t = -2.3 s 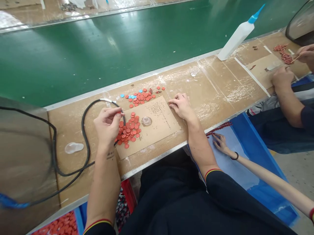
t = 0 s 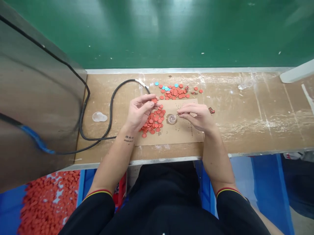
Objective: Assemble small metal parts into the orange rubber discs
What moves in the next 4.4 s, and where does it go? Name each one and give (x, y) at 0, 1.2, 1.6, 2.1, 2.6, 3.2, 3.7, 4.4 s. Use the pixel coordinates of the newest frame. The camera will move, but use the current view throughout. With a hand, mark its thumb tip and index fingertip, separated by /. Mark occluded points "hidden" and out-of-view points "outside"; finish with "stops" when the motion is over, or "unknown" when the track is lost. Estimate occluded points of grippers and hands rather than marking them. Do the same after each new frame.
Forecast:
orange rubber disc: (155, 101) (152, 98) (152, 99) (152, 99) (153, 99) (153, 100) (167, 115) (168, 113)
small metal clasp with orange trim: (180, 115) (173, 117) (173, 117) (174, 117) (174, 117) (177, 115) (196, 113) (199, 113)
left hand: (157, 104)/(154, 98) (151, 96)/(146, 100) (151, 97)/(146, 100) (151, 97)/(146, 100) (152, 97)/(146, 100) (155, 101)/(148, 101) (169, 120)/(168, 112) (169, 112)/(164, 115)
right hand: (177, 115)/(175, 115) (174, 118)/(172, 118) (174, 117)/(172, 118) (174, 117)/(172, 118) (175, 117)/(172, 118) (177, 116)/(177, 117) (194, 116)/(198, 113) (197, 118)/(198, 112)

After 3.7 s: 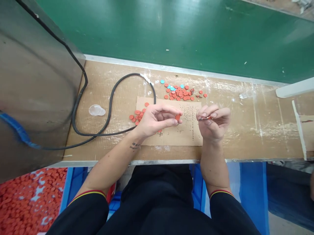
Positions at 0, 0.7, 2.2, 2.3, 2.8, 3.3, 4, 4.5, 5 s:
small metal clasp with orange trim: (206, 118) (209, 119) (190, 121) stops
left hand: (180, 122)/(178, 114) (180, 114)/(172, 116) (182, 119)/(178, 118) (182, 120)/(177, 119) (183, 119)/(177, 121) (183, 120)/(176, 122) (183, 119)/(179, 122) (184, 122)/(182, 122) (184, 124)/(181, 123)
right hand: (204, 121)/(208, 119) (207, 123)/(207, 117) (188, 123)/(194, 119) (187, 123)/(191, 120) (186, 122)/(187, 121) (185, 123)/(187, 121) (186, 122)/(189, 120) (187, 122)/(190, 124) (186, 122)/(191, 121)

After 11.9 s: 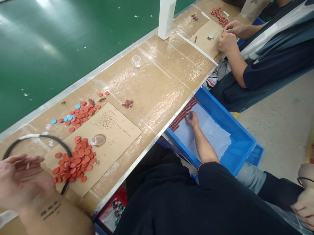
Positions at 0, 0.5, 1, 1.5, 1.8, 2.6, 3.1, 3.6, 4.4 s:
orange rubber disc: hidden hidden hidden hidden hidden (30, 153) (36, 151) (37, 155) (52, 144)
small metal clasp with orange trim: hidden hidden hidden hidden hidden (83, 128) (82, 125) (81, 137) (87, 144)
right hand: (186, 117)/(188, 112) (187, 117)/(188, 113) (178, 115)/(177, 112) (128, 104)/(125, 104) (125, 106)/(126, 109) (80, 131)/(86, 125) (82, 128)/(86, 122) (82, 142)/(83, 136) (89, 146)/(86, 144)

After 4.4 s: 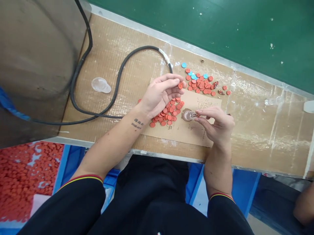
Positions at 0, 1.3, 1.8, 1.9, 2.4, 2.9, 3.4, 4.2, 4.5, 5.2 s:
orange rubber disc: (180, 86) (204, 109) (209, 113) (209, 114) (209, 114) (208, 114) (208, 115) (211, 115) (212, 116) (207, 117)
small metal clasp with orange trim: (195, 115) (228, 117) (226, 119) (226, 120) (222, 118) (215, 118) (213, 116) (213, 119) (214, 121) (210, 123)
left hand: (178, 78)/(181, 81) (209, 110)/(206, 106) (213, 116)/(211, 111) (213, 115)/(211, 111) (213, 117)/(208, 110) (214, 117)/(205, 114) (213, 118)/(204, 115) (215, 123)/(208, 117) (216, 122)/(208, 118) (205, 120)/(206, 121)
right hand: (193, 118)/(195, 115) (222, 120)/(233, 118) (219, 122)/(235, 124) (220, 122)/(234, 124) (217, 122)/(230, 120) (208, 122)/(221, 122) (204, 120)/(216, 123) (207, 122)/(217, 128) (207, 123)/(215, 129) (206, 127)/(207, 134)

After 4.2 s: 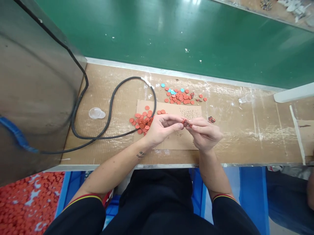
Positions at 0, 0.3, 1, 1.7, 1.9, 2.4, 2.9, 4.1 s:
orange rubber disc: (184, 122) (186, 122) (183, 124) (187, 129) (185, 127) (183, 125) (186, 136) (188, 136)
small metal clasp with orange trim: (188, 125) (189, 126) (185, 128) (189, 137) (187, 134) (188, 129) (193, 134) (193, 131)
left hand: (187, 128)/(184, 123) (188, 127)/(184, 124) (182, 126)/(182, 127) (184, 131)/(189, 133) (182, 128)/(186, 130) (182, 128)/(183, 128) (189, 139)/(186, 132) (187, 138)/(191, 136)
right hand: (185, 128)/(190, 131) (186, 128)/(189, 132) (184, 132)/(183, 137) (189, 132)/(211, 119) (187, 133)/(205, 126) (185, 132)/(188, 135) (191, 136)/(199, 133) (192, 135)/(194, 126)

